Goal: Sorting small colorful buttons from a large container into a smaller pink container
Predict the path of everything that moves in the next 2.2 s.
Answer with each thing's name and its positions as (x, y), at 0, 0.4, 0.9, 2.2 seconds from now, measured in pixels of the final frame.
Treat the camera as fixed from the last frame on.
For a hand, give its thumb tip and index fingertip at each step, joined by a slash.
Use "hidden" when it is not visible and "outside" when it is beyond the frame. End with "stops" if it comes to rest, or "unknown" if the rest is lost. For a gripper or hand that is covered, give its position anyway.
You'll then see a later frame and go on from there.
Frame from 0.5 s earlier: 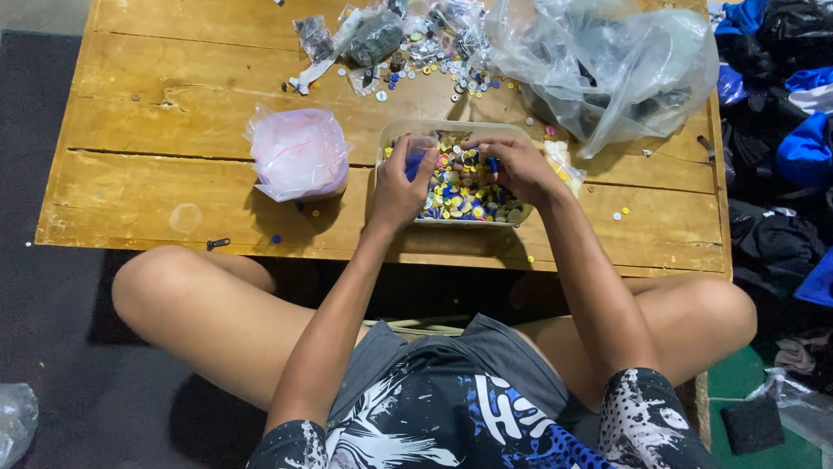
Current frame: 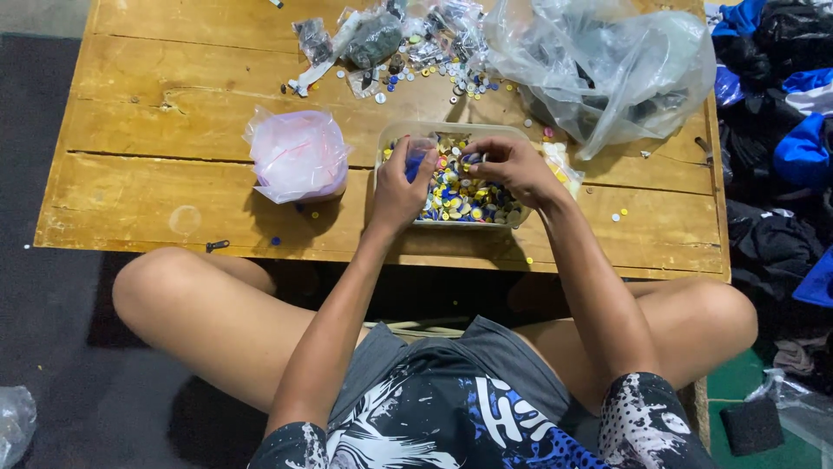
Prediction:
right hand: (466, 173)/(464, 149) (473, 168)/(465, 146) (468, 168)/(465, 155) (459, 183)/(450, 175)

